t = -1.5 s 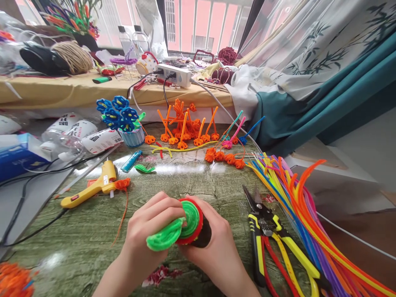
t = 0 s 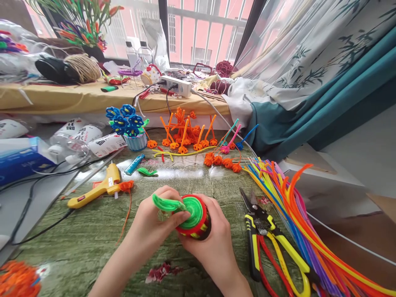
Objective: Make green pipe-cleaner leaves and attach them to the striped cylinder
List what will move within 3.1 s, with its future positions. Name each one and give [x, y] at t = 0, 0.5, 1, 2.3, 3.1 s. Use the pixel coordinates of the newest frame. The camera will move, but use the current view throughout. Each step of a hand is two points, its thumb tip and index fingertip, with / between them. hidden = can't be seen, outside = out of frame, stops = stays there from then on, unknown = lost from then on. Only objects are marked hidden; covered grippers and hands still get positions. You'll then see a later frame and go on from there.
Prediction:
green pipe-cleaner leaf: [168, 205] [171, 194] [175, 207] [185, 206] [179, 203]
left hand: [187, 208]/[182, 212] [185, 207]/[183, 208] [188, 212]/[192, 217] [193, 210]/[197, 220] [190, 207]/[192, 213]
right hand: [185, 231]/[191, 200] [188, 225]/[195, 196] [191, 225]/[195, 198] [193, 225]/[194, 199] [192, 222]/[193, 198]

